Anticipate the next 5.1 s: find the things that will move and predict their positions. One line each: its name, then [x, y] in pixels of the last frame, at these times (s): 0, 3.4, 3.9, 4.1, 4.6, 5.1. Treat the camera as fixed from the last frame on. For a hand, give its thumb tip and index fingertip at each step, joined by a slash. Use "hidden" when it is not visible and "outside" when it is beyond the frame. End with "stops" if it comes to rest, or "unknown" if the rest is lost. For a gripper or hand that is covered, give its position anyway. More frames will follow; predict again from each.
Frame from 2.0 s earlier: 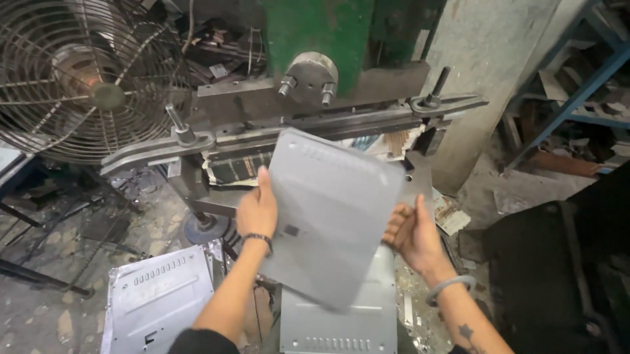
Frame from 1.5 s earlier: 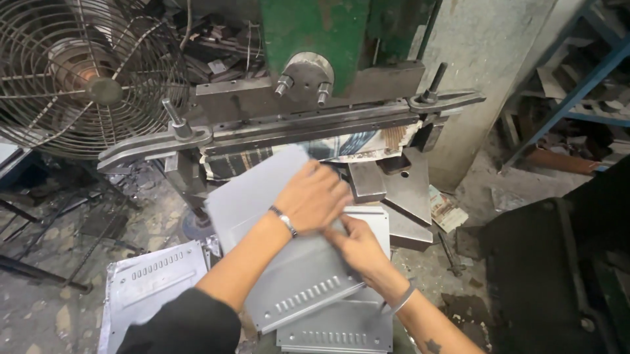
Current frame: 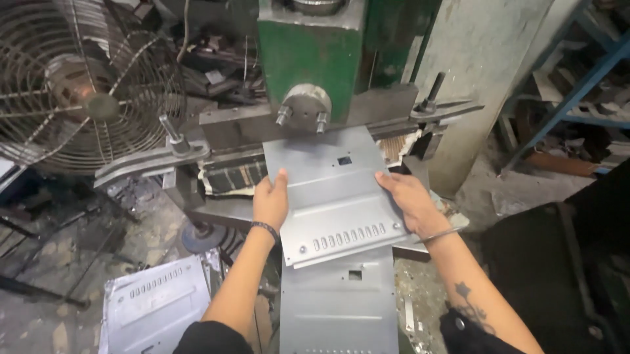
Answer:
grey louvered metal panel: [333, 195] [337, 307] stops
grey louvered metal panel: [159, 317] hidden [263, 262] [315, 212] [338, 194] [337, 198]

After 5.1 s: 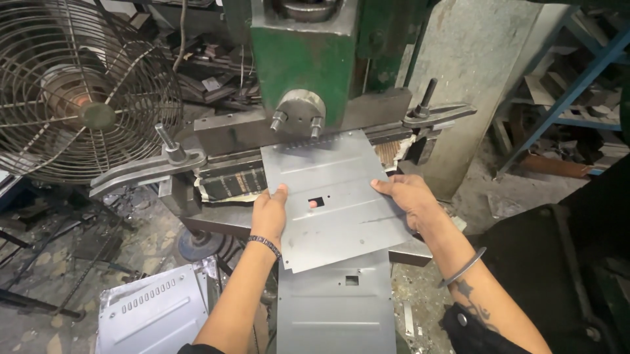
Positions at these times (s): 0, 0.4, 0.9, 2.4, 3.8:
grey louvered metal panel: [333, 199] [328, 207] [270, 270] [330, 194] [335, 293]
left hand: [284, 185]/[293, 185] [283, 204]/[286, 206] [340, 222]/[309, 232] [285, 183]/[289, 182] [288, 265]/[275, 260]
right hand: [372, 182]/[378, 189] [375, 197]/[371, 201] [337, 246]/[326, 243] [374, 181]/[368, 189] [364, 290]/[387, 270]

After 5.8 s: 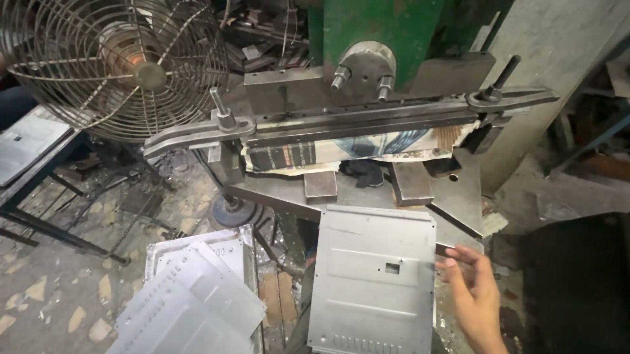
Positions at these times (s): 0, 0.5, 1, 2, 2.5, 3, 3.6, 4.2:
grey louvered metal panel: [192, 315] [259, 272] [398, 184] [388, 187] [335, 248] [395, 181] [399, 179] [391, 199]
right hand: [450, 263]/[457, 248] [402, 253]/[389, 250] [430, 167]/[425, 174] [429, 186]/[421, 190] [371, 236]/[362, 230] [430, 183]/[416, 185] [433, 177]/[422, 183] [431, 211]/[429, 206]

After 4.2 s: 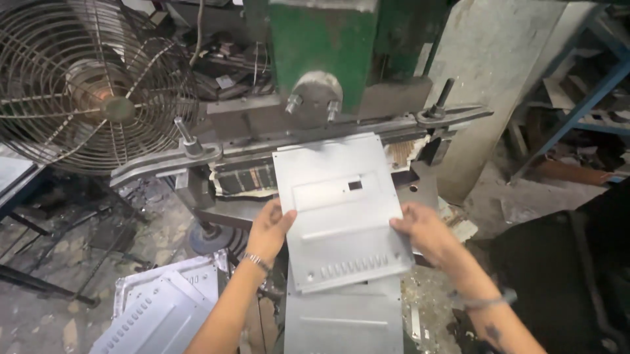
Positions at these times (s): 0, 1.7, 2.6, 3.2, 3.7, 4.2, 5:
grey louvered metal panel: [340, 211] [339, 301] stops
grey louvered metal panel: [157, 325] hidden [341, 193] [344, 192] [334, 214] [284, 257] [342, 196]
right hand: [392, 220]/[391, 215] [425, 238]/[413, 234] [384, 170]/[384, 177] [384, 173]/[385, 179] [394, 197]/[384, 208] [327, 252]/[321, 250] [387, 181]/[379, 190]

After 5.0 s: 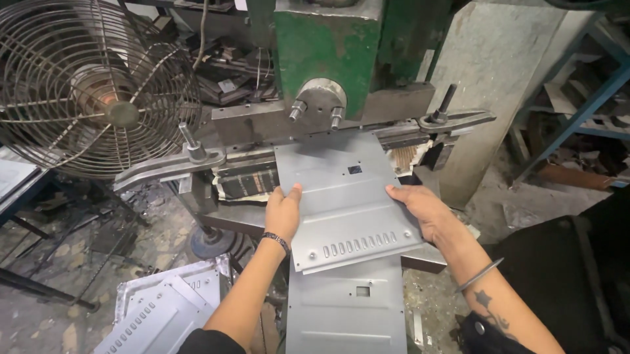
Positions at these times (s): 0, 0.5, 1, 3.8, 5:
grey louvered metal panel: [345, 202] [349, 205] [353, 241] [359, 298] [352, 315]
left hand: [297, 184]/[298, 190] [295, 191]/[294, 192] [294, 235]/[284, 221] [296, 267]/[291, 270] unknown
right hand: [388, 187]/[380, 196] [393, 187]/[385, 193] [395, 248]/[406, 238] unknown

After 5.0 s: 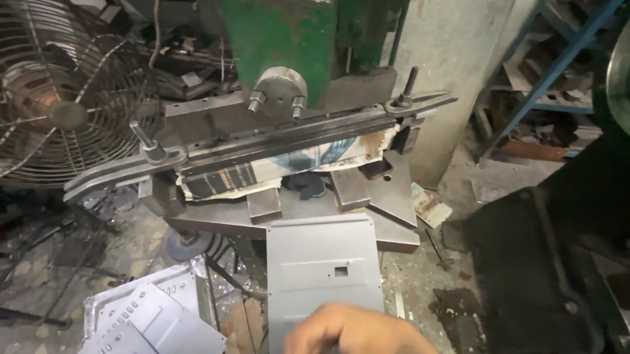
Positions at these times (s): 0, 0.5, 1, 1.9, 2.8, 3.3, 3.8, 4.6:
grey louvered metal panel: [118, 342] [260, 229] [314, 188] [315, 193] [291, 243] [315, 189] stops
right hand: [323, 314]/[311, 316] [337, 212]/[318, 222] [362, 172]/[364, 180] [367, 185]/[364, 181] [339, 225]/[333, 229] [365, 173]/[359, 179] [364, 174]/[359, 181] [360, 183]/[357, 182]

